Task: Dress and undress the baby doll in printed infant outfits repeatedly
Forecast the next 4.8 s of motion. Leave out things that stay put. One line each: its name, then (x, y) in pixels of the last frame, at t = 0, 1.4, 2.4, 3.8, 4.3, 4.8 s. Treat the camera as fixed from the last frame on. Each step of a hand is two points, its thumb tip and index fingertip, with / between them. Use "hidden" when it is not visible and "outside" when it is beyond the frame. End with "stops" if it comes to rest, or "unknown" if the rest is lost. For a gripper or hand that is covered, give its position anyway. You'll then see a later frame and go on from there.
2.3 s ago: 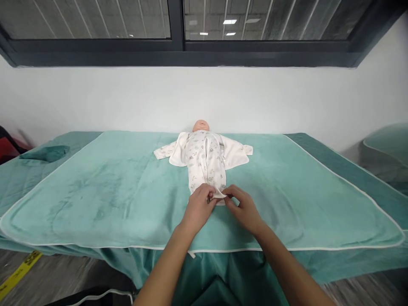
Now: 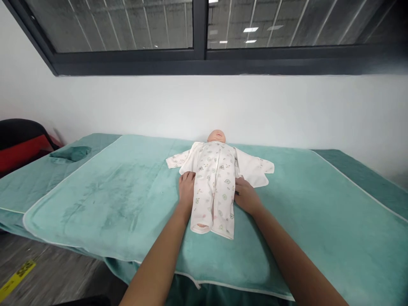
white printed baby pants: (214, 194) (215, 205) stops
left hand: (198, 181)/(201, 178) (192, 160)/(189, 165) (211, 138)/(211, 142) (215, 139)/(215, 140) (212, 142)/(215, 142) (210, 149)/(214, 148)
right hand: (234, 190)/(226, 193) (227, 144)/(226, 148) (223, 142)/(222, 145) (217, 143)/(214, 145) (221, 142)/(219, 141) (214, 150)/(221, 155)

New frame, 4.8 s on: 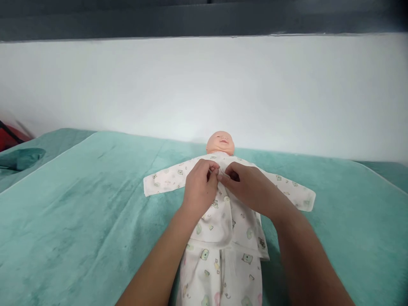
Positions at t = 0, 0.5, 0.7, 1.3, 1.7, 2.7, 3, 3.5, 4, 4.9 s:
left hand: (215, 172)/(220, 171) (220, 173)/(218, 176) (221, 171)/(219, 176) (221, 173)/(222, 176) (223, 172)/(222, 173) (222, 175)/(225, 174) (221, 176)/(225, 167) stops
right hand: (221, 176)/(234, 188) (224, 169)/(227, 179) (225, 170)/(227, 177) (226, 171)/(228, 177) (226, 171)/(227, 177) (229, 169)/(230, 171) (229, 177)/(228, 173) (227, 180)/(227, 178) (225, 177)/(227, 177) (228, 176)/(228, 178)

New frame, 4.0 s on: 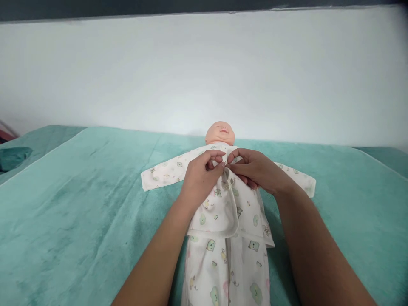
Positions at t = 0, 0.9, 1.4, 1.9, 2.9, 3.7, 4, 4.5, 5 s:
left hand: (222, 164)/(227, 157) (219, 165)/(222, 158) (218, 165)/(223, 159) (218, 165)/(218, 154) (224, 176)/(222, 182) (229, 187)/(230, 196) (229, 188)/(230, 194) (232, 187)/(231, 190) (238, 186)/(235, 192)
right hand: (227, 166)/(229, 167) (230, 165)/(230, 167) (226, 166)/(231, 172) (226, 165)/(229, 169) (222, 174)/(245, 184) (234, 180)/(239, 184) (238, 184)/(247, 188) (244, 183)/(249, 195) (241, 184)/(241, 197)

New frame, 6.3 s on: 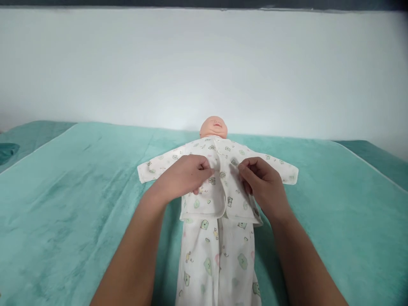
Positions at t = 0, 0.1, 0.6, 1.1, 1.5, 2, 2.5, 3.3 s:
left hand: (215, 171)/(204, 181) (206, 161)/(199, 173) (155, 176)/(155, 162) (141, 172)/(145, 160) (191, 216)/(187, 201) (191, 236)/(193, 224) (204, 290)/(213, 268) outside
right hand: (238, 166)/(239, 171) (240, 164)/(241, 172) (253, 180)/(255, 163) (271, 176)/(271, 164) (238, 230)/(236, 216) (270, 229)/(256, 223) (256, 269)/(242, 253) outside

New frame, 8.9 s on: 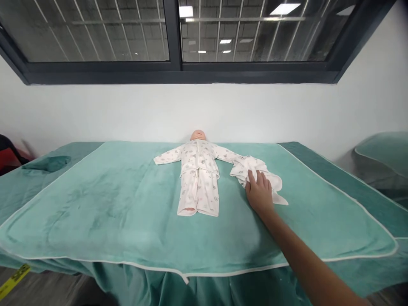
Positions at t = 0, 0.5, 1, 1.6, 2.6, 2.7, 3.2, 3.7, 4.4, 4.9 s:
crumpled white baby outfit with teal prints: (256, 176) (258, 176) (270, 188) stops
right hand: (251, 181)/(251, 168) (250, 185)/(249, 176) (204, 142)/(204, 144) (194, 142)/(199, 143) (196, 141)/(197, 147) (195, 142)/(196, 145) (198, 143)/(199, 143) (201, 142)/(202, 140) stops

